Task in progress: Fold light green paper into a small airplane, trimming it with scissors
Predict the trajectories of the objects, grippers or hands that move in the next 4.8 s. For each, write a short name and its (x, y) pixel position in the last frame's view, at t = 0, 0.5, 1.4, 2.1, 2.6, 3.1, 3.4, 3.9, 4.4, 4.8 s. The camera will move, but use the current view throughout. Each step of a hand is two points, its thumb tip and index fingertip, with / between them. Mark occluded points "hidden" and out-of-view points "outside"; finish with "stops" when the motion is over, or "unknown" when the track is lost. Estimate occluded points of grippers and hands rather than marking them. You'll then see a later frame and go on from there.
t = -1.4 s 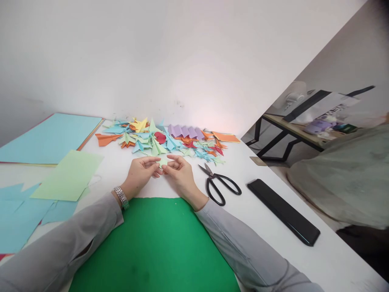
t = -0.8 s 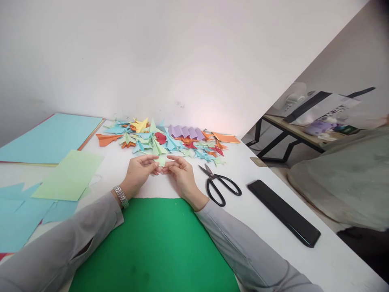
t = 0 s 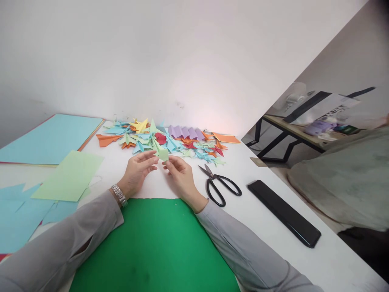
small light green paper airplane: (162, 154) (159, 159) (152, 153) (165, 160) stops
left hand: (158, 158)/(157, 152) (159, 160)/(155, 158) (148, 155)/(140, 151) (164, 167)/(164, 158) (164, 167)/(164, 160) (166, 168)/(164, 161) (167, 166)/(163, 166) (166, 166)/(155, 166) (166, 165)/(162, 162) (165, 166)/(163, 162)
right hand: (166, 162)/(165, 158) (167, 164)/(165, 156) (159, 170)/(156, 155) (171, 161)/(169, 159) (169, 160)/(170, 159) (168, 162)/(169, 161) (167, 163)/(168, 162) (165, 165)/(166, 164) (167, 164)/(166, 161) (165, 164)/(163, 161)

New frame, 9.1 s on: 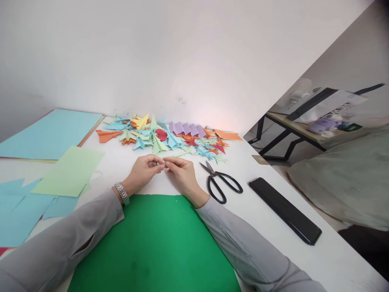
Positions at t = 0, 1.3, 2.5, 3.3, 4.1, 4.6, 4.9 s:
left hand: (167, 166)/(164, 165) (164, 159)/(161, 160) (163, 162)/(161, 163) (161, 158)/(157, 160) (163, 161)/(156, 160) stops

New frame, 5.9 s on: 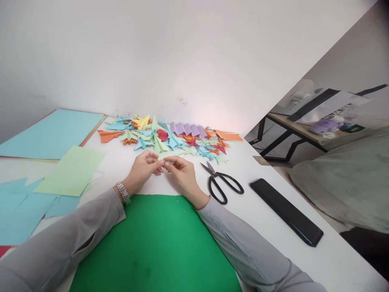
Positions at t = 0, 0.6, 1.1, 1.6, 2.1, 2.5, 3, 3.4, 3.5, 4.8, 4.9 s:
small light green paper airplane: (165, 157) (165, 156) (163, 157) (166, 158) (167, 158) (167, 157) (167, 158) (168, 159) (168, 158) (161, 170) (159, 171)
left hand: (167, 161)/(158, 158) (167, 163)/(157, 156) (166, 161)/(159, 154) (167, 161)/(163, 155) (166, 161)/(161, 156) (164, 159)/(161, 156) (165, 163)/(163, 156) (166, 166)/(167, 156) (166, 166)/(167, 157) (164, 160)/(163, 157) (164, 160)/(163, 158)
right hand: (165, 163)/(164, 160) (165, 163)/(161, 161) (168, 161)/(164, 164) (168, 158)/(167, 166) (166, 159)/(168, 169) (166, 159)/(169, 169) (167, 159)/(169, 170) (170, 156)/(169, 169) (170, 156)/(169, 169) (165, 161)/(169, 172) (165, 163)/(168, 164)

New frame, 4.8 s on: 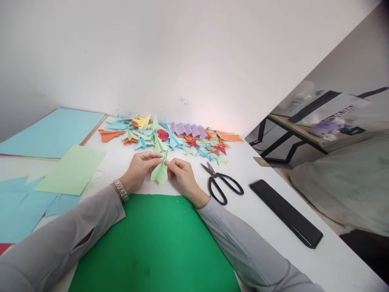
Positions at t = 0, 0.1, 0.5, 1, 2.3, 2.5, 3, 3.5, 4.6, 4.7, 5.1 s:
small light green paper airplane: (161, 170) (160, 170) (157, 171) (166, 167) (172, 166) (172, 166) (170, 166) (170, 165) (165, 176) stops
left hand: (164, 160)/(163, 157) (165, 160)/(163, 158) (164, 159)/(162, 159) (165, 160)/(164, 162) (166, 161)/(160, 164) (164, 158)/(160, 162) (163, 161)/(160, 164) (156, 163)/(158, 160) (163, 159)/(162, 166) (164, 160)/(164, 164) (164, 163)/(164, 163)
right hand: (165, 161)/(169, 172) (166, 162)/(169, 164) (167, 164)/(163, 161) (166, 166)/(162, 167) (179, 172)/(173, 172) (180, 171)/(174, 172) (179, 173)/(170, 172) (180, 173)/(171, 171) (174, 182)/(164, 179) stops

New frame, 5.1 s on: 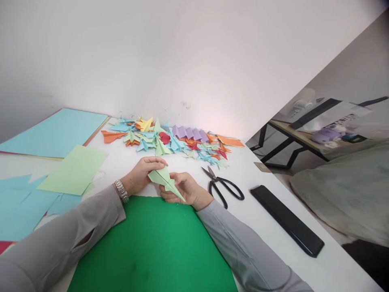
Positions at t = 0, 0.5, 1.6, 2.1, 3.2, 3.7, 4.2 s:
small light green paper airplane: (166, 180) (166, 178) (179, 164) (183, 163) (181, 158) stops
left hand: (166, 166)/(166, 166) (162, 158)/(165, 161) (161, 160)/(162, 160) (170, 165)/(167, 164) (173, 168)/(167, 174) (176, 169)/(168, 176) (176, 174)/(168, 181)
right hand: (174, 186)/(166, 183) (175, 185)/(166, 181) (173, 174)/(173, 167) (169, 167)/(175, 162) (169, 163)/(175, 170) (171, 159)/(169, 166) (179, 154)/(173, 163)

